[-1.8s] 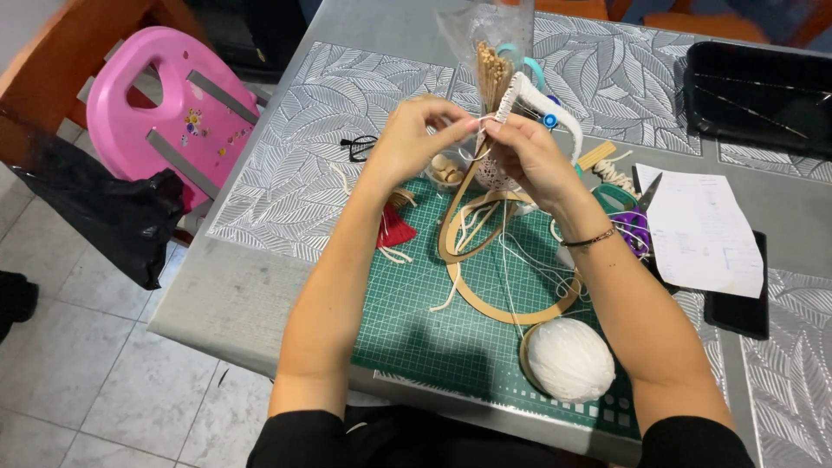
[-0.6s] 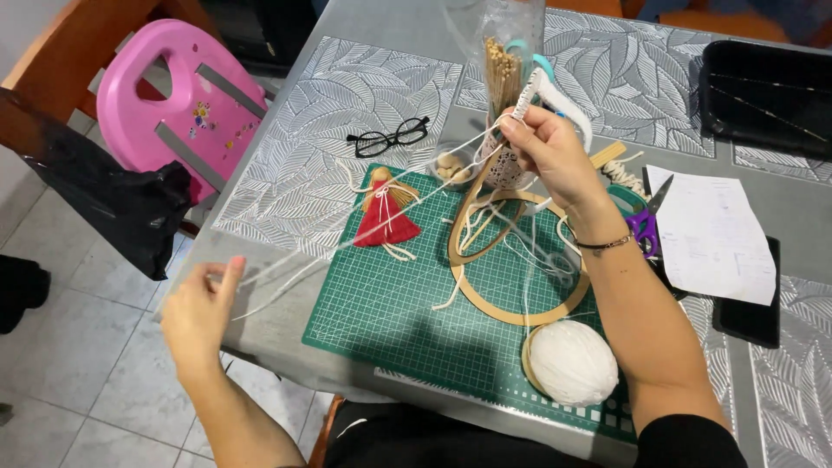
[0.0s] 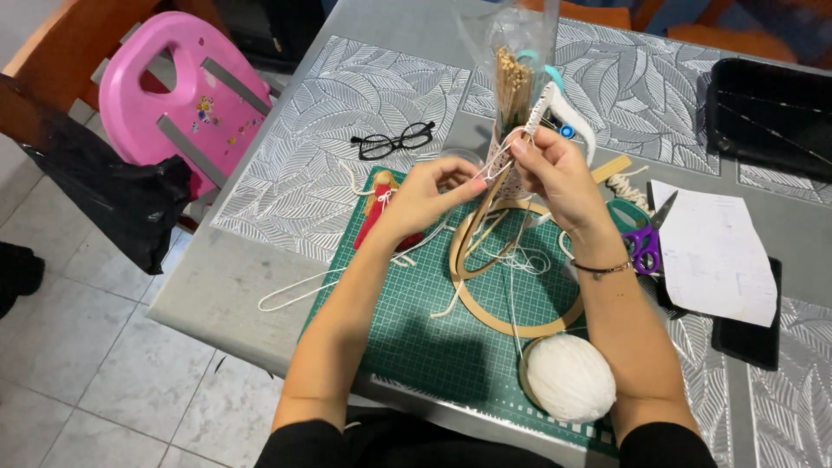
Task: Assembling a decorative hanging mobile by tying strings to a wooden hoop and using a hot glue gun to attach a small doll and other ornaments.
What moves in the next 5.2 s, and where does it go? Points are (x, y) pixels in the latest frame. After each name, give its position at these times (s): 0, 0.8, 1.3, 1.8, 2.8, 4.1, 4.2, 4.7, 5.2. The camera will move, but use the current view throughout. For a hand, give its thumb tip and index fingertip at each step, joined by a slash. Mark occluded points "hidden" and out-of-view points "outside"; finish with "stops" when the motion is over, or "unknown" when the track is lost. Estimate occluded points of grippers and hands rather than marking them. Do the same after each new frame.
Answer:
long white yarn strand: (489, 170) (418, 243) (476, 181) (394, 227) (546, 143) (517, 133) (516, 132) (511, 129) (475, 163)
left hand: (486, 188)/(486, 175) (347, 259)/(328, 212) (475, 199)/(471, 192) (260, 309)/(238, 287) (494, 135)/(495, 139) (502, 123)/(498, 137) (506, 125)/(498, 139) (495, 116)/(493, 128) (548, 180)/(544, 159)
right hand: (514, 142)/(507, 140) (512, 141)/(507, 139) (514, 145)/(509, 140) (512, 143)/(505, 150) (601, 152)/(600, 154) (541, 141)/(542, 142) (533, 147)/(535, 147) (533, 144)/(538, 148) (525, 145)/(522, 144)

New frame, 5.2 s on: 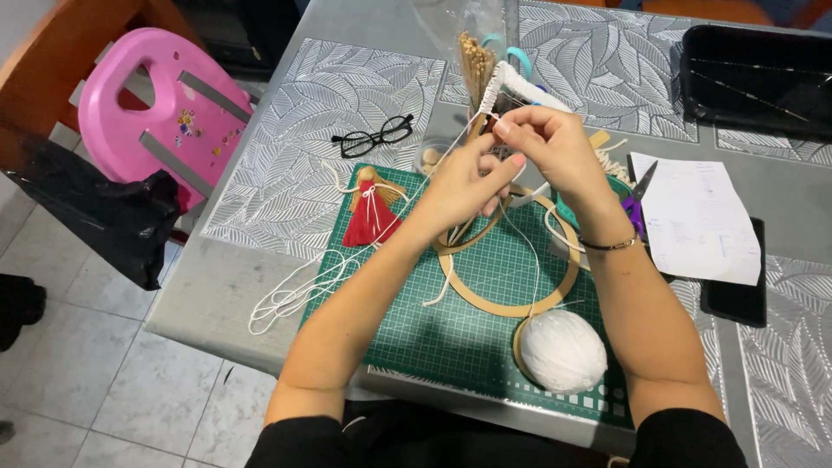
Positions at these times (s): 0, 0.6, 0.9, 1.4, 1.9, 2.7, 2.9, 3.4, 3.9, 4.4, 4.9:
long white yarn strand: (449, 149) (464, 124) (472, 122) (474, 122) (476, 126) (475, 123) (473, 125) (476, 122) (476, 122) (469, 124) (469, 124)
left hand: (520, 159)/(516, 140) (454, 125)/(444, 134) (472, 119)/(469, 103) (466, 135)/(472, 131) (465, 132)/(475, 128) (473, 131)/(458, 116) (473, 136)/(448, 118) (474, 137)/(478, 124) (470, 127)/(482, 115) (451, 131)/(476, 123) (468, 135)/(472, 129)

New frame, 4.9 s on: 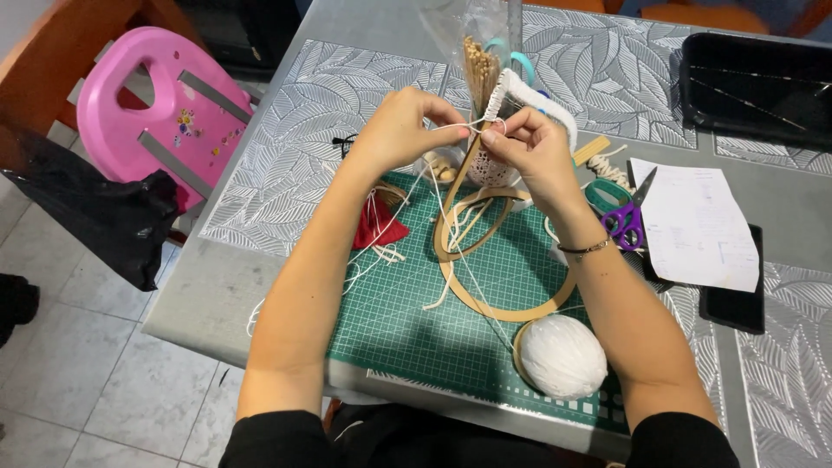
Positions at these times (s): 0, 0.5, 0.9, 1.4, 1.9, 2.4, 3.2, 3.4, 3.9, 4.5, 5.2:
long white yarn strand: (468, 125) (490, 125) (494, 127) (493, 128) (511, 126) (643, 143) (495, 143) (520, 147) (584, 159) (477, 124) (563, 157)
left hand: (468, 136)/(472, 130) (485, 137)/(489, 112) (493, 133)/(492, 112) (490, 129)/(493, 111) (486, 129)/(483, 109) (488, 125)/(487, 116) (480, 138)/(481, 133) (470, 134)/(474, 133) (444, 122)/(443, 125) (455, 131)/(457, 134) (449, 128)/(451, 132)
right hand: (483, 133)/(496, 129) (499, 126)/(509, 121) (503, 129)/(500, 122) (491, 134)/(491, 128) (558, 133)/(552, 142) outside (506, 149)/(511, 149) (563, 159)/(567, 163) (828, 168)/(813, 187) (495, 152)/(512, 145) (733, 206)/(748, 217)

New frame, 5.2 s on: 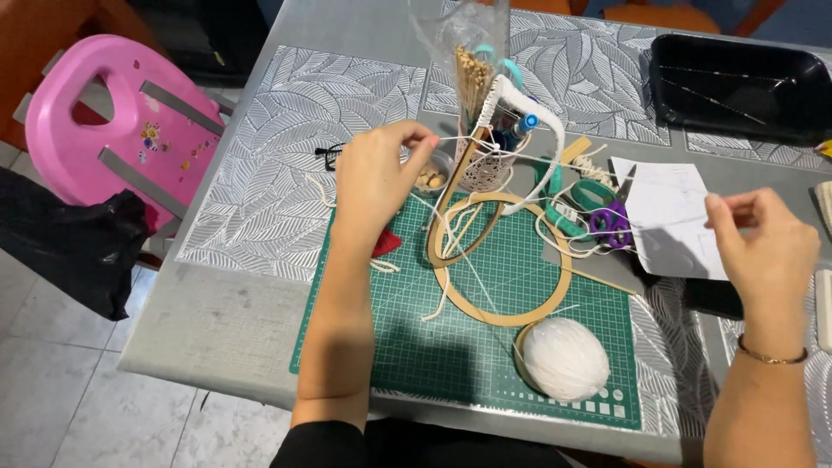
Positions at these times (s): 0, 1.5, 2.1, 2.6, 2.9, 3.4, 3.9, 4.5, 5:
long white yarn strand: (546, 162) (483, 144) (478, 134) (480, 127) (477, 127) (474, 127) (465, 150) (478, 135) (487, 135)
left hand: (434, 139)/(436, 142) (465, 155)/(456, 119) (461, 129)/(467, 124) (461, 135)/(461, 132) (456, 120)/(457, 126) (454, 115)/(451, 125) (454, 113)/(460, 99) (475, 141)/(462, 142) (474, 138)/(461, 147)
right hand: (706, 202)/(720, 212) (497, 175)/(495, 130) (486, 142)/(487, 135) (495, 135)/(497, 131) (498, 131)/(501, 135) (494, 134)/(500, 141) (474, 190)/(459, 181) (486, 140)/(491, 139) (499, 143)/(491, 152)

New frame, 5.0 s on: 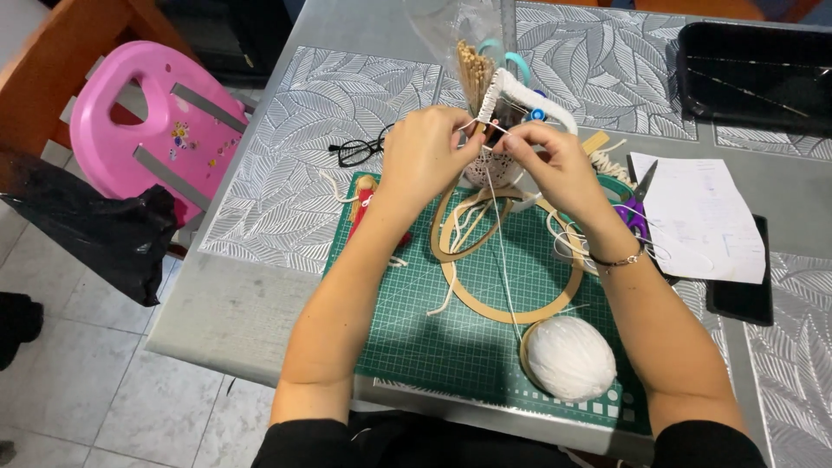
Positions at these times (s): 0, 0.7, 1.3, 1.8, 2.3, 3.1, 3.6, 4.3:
long white yarn strand: (493, 131) (473, 135) (477, 133) (477, 133) (471, 127) (390, 173) (386, 250) (421, 172)
left hand: (480, 135)/(468, 144) (452, 134)/(464, 115) (476, 139)/(480, 124) (470, 140)/(469, 132) (455, 123)/(456, 119) (286, 178)/(289, 188) (242, 252)/(215, 253) (391, 204)/(390, 199)
right hand: (505, 139)/(497, 148) (477, 149)/(478, 138) (483, 135)/(515, 133) (485, 140)/(489, 123) (463, 134)/(467, 142) (466, 136)/(467, 136) stops

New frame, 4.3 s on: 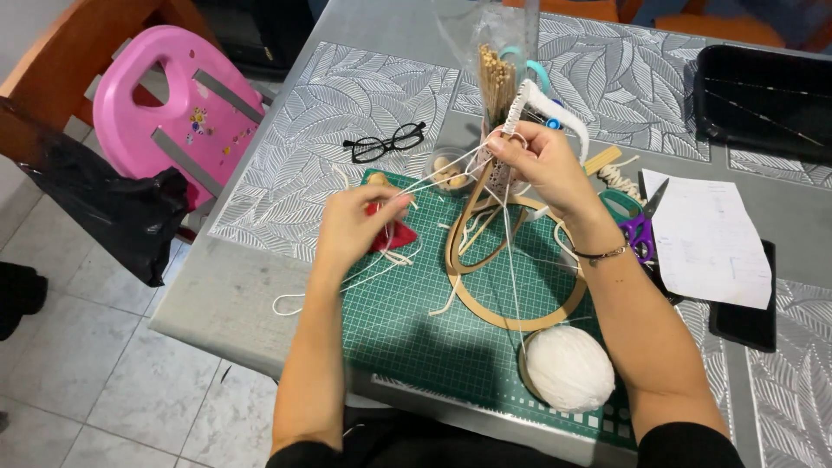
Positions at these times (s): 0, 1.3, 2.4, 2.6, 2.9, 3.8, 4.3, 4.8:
wooden cutout frame partly wrapped in white yarn: (494, 159) (490, 162) (493, 163) (480, 145) (485, 145) (490, 161) stops
long white yarn strand: (435, 177) (400, 213) (488, 148) (491, 142) (493, 146) (523, 141) (494, 138) (506, 137)
left hand: (403, 206)/(402, 201) (300, 283)/(294, 275) (489, 162)/(490, 157) (486, 158)/(478, 156) (489, 160)/(477, 180) (473, 140)/(468, 154) (484, 143)/(485, 143) (485, 127)/(479, 143)
right hand: (485, 146)/(486, 142) (484, 146)/(486, 142) (491, 144)/(487, 140) (518, 151)/(512, 135) (512, 162)/(508, 145) (566, 153)/(562, 160) (503, 159)/(506, 136) (531, 145)/(530, 147)

